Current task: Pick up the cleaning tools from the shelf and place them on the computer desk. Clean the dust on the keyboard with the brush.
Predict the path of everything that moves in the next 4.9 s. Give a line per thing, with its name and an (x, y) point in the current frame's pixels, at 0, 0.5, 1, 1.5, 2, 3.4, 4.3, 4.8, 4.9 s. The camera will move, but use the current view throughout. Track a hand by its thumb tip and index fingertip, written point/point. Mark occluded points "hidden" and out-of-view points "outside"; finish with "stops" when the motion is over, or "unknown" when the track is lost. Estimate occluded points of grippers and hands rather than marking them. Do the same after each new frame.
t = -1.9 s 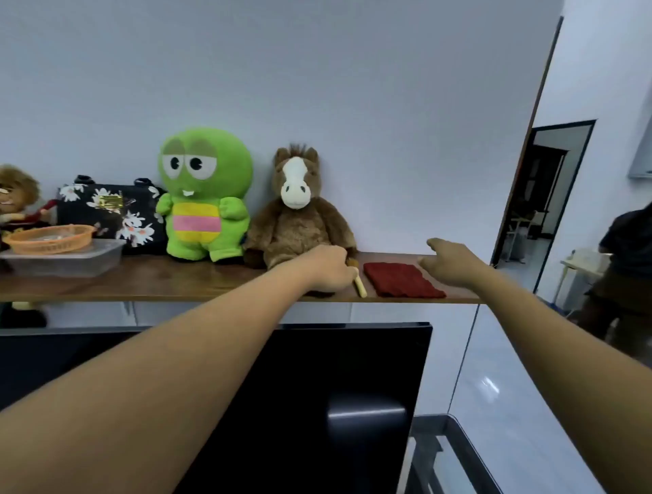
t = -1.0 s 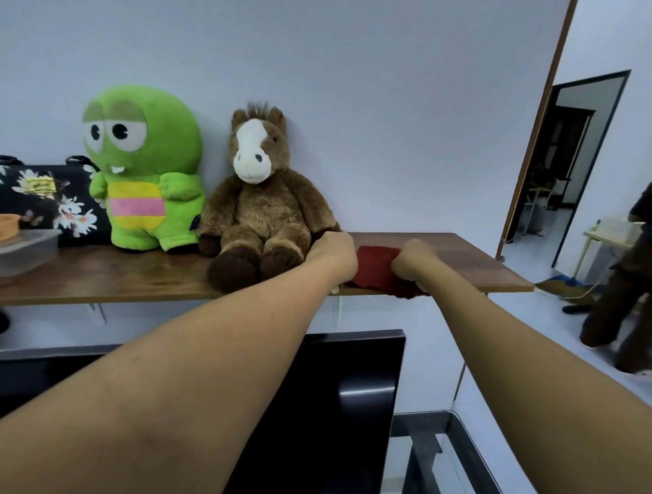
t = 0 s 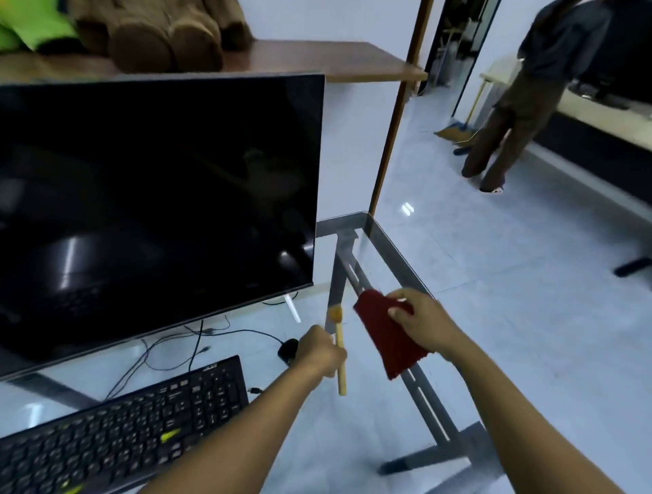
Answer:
small brush with yellow wooden handle: (339, 349) (336, 382) (337, 379) (200, 347) (65, 419) (13, 438) (1, 461) (7, 482) (23, 457)
dark red cloth: (390, 332) (375, 363) (385, 359) stops
left hand: (343, 352)/(333, 342) (336, 384)/(328, 371) (325, 369)/(324, 370) (143, 389)/(143, 374) outside outside outside stops
right hand: (392, 309)/(386, 300) (389, 347)/(391, 332) (335, 388)/(345, 377) (206, 348)/(215, 351) (79, 407)/(72, 402) (16, 427)/(18, 432) (15, 445)/(5, 452) (18, 474)/(1, 480) (32, 455)/(16, 459)

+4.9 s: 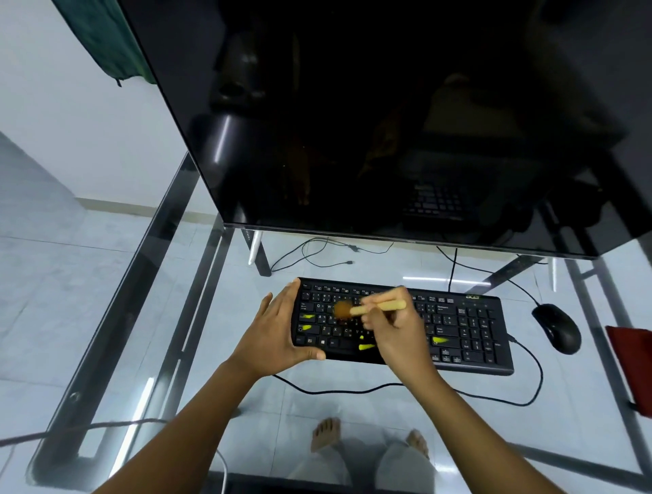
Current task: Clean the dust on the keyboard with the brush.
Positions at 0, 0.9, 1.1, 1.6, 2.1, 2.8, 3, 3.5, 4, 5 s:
small brush with yellow wooden handle: (369, 308) (426, 288) (423, 304) (439, 314) (446, 310) (494, 318) (505, 322) (506, 346) (521, 344) (449, 318)
left hand: (332, 354)/(298, 276) (386, 355)/(367, 275) (386, 359)/(369, 279) (393, 362)/(380, 281) (406, 360)/(394, 281) (453, 368)/(443, 289) (446, 366)/(441, 289) (446, 365)/(442, 290) (446, 366)/(442, 291) (336, 314)/(312, 275)
right hand: (370, 309)/(367, 308) (424, 288)/(424, 291) (426, 299)/(427, 302) (443, 309)/(441, 313) (451, 303)/(449, 306) (508, 312)/(502, 311) (517, 314)/(511, 317) (524, 330)/(518, 335) (538, 333)/(530, 335) (451, 314)/(447, 316)

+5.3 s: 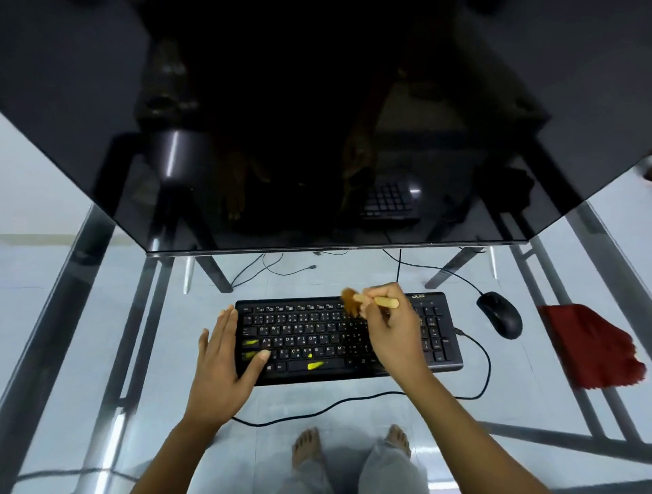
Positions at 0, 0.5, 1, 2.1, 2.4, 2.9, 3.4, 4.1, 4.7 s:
small brush with yellow wooden handle: (369, 300) (329, 307) (292, 327) (254, 294) (261, 303) (293, 319) (267, 369) (260, 308) (325, 304)
left hand: (263, 348)/(238, 306) (282, 380)/(240, 302) (276, 386)/(237, 302) (283, 374)/(232, 299) (281, 376)/(229, 300) (282, 375)/(232, 300) (274, 387)/(234, 301) (274, 385)/(235, 301) (281, 368)/(238, 294)
right hand: (369, 301)/(366, 303) (334, 306)/(327, 308) (294, 321)/(288, 327) (254, 289)/(255, 293) (262, 292)/(264, 297) (298, 306)/(295, 312) (271, 360)/(262, 368) (261, 294)/(260, 298) (327, 304)/(322, 306)

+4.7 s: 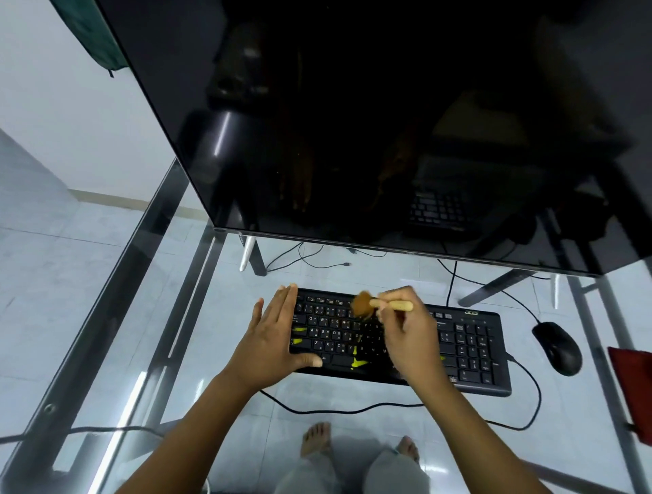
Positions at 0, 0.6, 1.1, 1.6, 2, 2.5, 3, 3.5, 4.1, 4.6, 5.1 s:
small brush with yellow wooden handle: (381, 305) (410, 333) (431, 356) (467, 326) (518, 331) (534, 346) (552, 364) (534, 323) (439, 334) (402, 306) (346, 325)
left hand: (328, 360)/(293, 281) (373, 379)/(359, 293) (401, 387)/(396, 298) (424, 389)/(420, 302) (441, 392)/(439, 306) (440, 390)/(439, 308) (441, 391)/(439, 308) (433, 386)/(435, 303) (375, 371)/(352, 289) (337, 365)/(294, 294) (329, 371)/(288, 301)
right hand: (382, 305)/(378, 306) (420, 322)/(416, 325) (437, 340)/(433, 345) (480, 315)/(473, 318) (521, 329)/(519, 331) (538, 344)/(535, 345) (559, 362)/(553, 362) (534, 323)/(535, 321) (445, 324)/(442, 328) (407, 303)/(404, 305) (352, 316)/(348, 320)

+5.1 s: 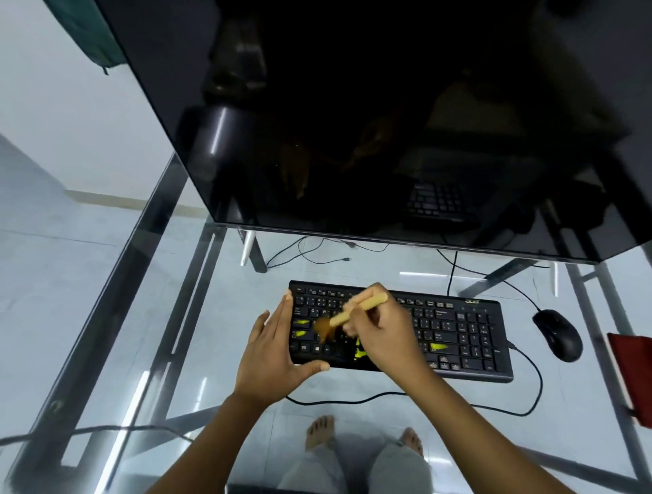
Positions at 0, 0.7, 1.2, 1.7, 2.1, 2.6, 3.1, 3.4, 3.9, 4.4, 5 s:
small brush with yellow wooden handle: (349, 315) (360, 271) (328, 270) (359, 312) (392, 291) (440, 299) (469, 316) (491, 294) (546, 320) (549, 349) outside
left hand: (333, 362)/(291, 294) (333, 361)/(290, 293) (333, 359)/(291, 294) (334, 362)/(293, 294) (352, 366)/(312, 288) (394, 371)/(376, 285) (408, 370)/(398, 289) (421, 370)/(409, 289) (465, 374)/(460, 293) (467, 376)/(459, 296) (551, 362)/(534, 294)
right hand: (355, 306)/(351, 310) (362, 269)/(359, 273) (326, 267)/(323, 272) (362, 309)/(359, 310) (393, 288)/(391, 291) (441, 299)/(438, 300) (467, 313)/(465, 316) (488, 291)/(485, 294) (542, 321)/(542, 321) (547, 345)/(545, 346) (650, 359)/outside

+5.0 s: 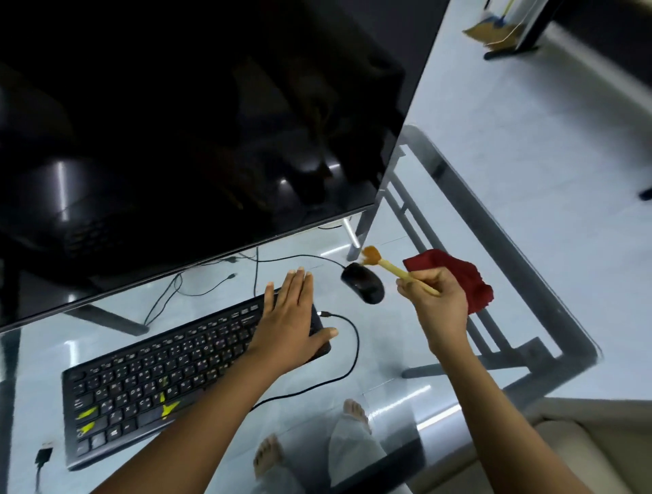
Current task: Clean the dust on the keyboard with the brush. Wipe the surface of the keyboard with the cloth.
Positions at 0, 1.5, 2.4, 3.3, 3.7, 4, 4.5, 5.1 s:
small brush with yellow wooden handle: (400, 273) (377, 299) stops
dark red cloth: (457, 279) (394, 280) (294, 335) (278, 321) (302, 303) (303, 315) (292, 326) (310, 332)
left hand: (338, 322)/(307, 266) (264, 351)/(220, 292) (236, 394)/(200, 314) stops
right hand: (403, 281)/(409, 281) (383, 266)/(378, 248) (270, 336)/(263, 323) (237, 313)/(254, 320) (284, 293)/(286, 284) (273, 312)/(268, 291) (243, 321)/(248, 317) (261, 332)/(290, 337)

